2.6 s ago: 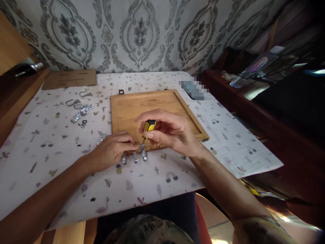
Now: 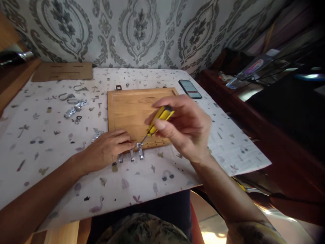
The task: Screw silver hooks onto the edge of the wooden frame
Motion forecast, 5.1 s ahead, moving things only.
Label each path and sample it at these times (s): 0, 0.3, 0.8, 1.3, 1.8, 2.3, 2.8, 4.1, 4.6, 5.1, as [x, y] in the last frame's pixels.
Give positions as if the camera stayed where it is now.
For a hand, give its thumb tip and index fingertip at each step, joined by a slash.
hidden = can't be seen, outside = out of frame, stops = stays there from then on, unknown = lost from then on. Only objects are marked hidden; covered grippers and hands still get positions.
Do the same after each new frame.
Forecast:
yellow and black screwdriver: [155, 124] [157, 129] [151, 141] [150, 137] [156, 146] [155, 146] [154, 145] [159, 128] [156, 132] hidden
right hand: [153, 120]/[151, 106] [151, 131]/[148, 130] [141, 143]/[141, 141] [144, 143]/[141, 144] [153, 150]/[141, 143] [154, 150]/[141, 143] [154, 150]/[141, 143] [162, 129]/[166, 101] [147, 133]/[144, 134] [144, 143]/[141, 145]

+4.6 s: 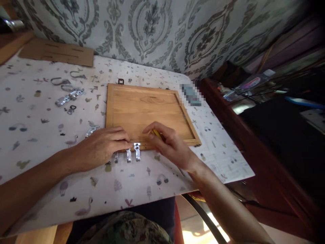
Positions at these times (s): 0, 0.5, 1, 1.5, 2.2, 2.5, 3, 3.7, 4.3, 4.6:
yellow and black screwdriver: [157, 134] hidden hidden hidden hidden hidden [176, 135] [159, 131] [154, 131] [153, 133]
right hand: [148, 133]/[144, 134] [142, 144]/[138, 145] [142, 143]/[139, 148] [142, 143]/[139, 148] [142, 143]/[140, 149] [141, 143]/[137, 147] [179, 125]/[178, 103] [166, 125]/[170, 120] [154, 125]/[158, 118] [150, 124]/[162, 123]

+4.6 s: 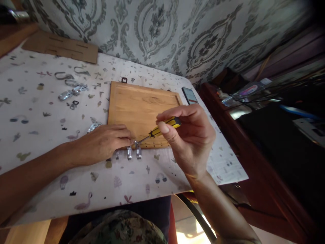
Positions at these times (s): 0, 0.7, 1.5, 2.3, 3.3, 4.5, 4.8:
yellow and black screwdriver: [158, 130] [157, 131] [152, 134] [156, 138] stops
right hand: [156, 121]/[167, 121] [156, 127]/[159, 115] [146, 136]/[156, 124] [155, 144]/[153, 130] [150, 148]/[164, 134] [157, 142]/[161, 132] [165, 144]/[160, 121]

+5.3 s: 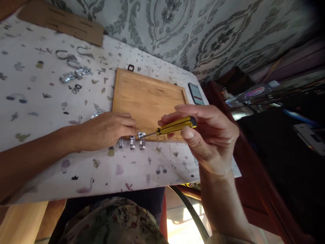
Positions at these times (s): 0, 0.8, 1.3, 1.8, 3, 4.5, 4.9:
right hand: [176, 132]/[179, 110] [166, 131]/[174, 120] [171, 126]/[185, 118] [171, 122]/[182, 117] [171, 126]/[167, 109] [166, 125]/[169, 118] [165, 126]/[171, 114]

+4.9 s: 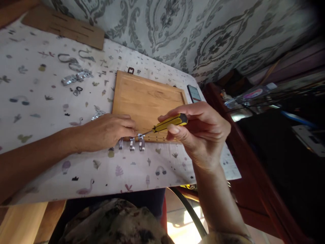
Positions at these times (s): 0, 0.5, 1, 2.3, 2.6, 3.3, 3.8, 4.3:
yellow and black screwdriver: [163, 125] [164, 124] [166, 125] [168, 125] [166, 127] [167, 124] [167, 126] [172, 128]
right hand: [164, 127]/[169, 116] [164, 123]/[167, 115] [167, 120]/[174, 118] [171, 117]/[176, 118] [166, 119]/[174, 122] [170, 121]/[167, 113] [159, 121]/[174, 127] [172, 122]/[178, 124]

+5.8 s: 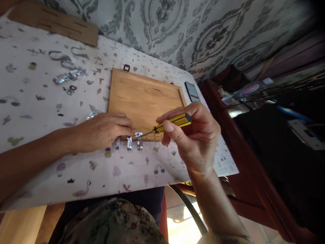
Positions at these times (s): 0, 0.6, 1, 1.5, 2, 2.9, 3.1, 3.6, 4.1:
right hand: [161, 122]/[172, 127] [167, 122]/[171, 119] [167, 124]/[167, 116] [163, 127]/[173, 121] [176, 119]/[181, 117] [154, 120]/[170, 120] [160, 120]/[164, 109] [159, 118]/[165, 116] [169, 119]/[175, 112]

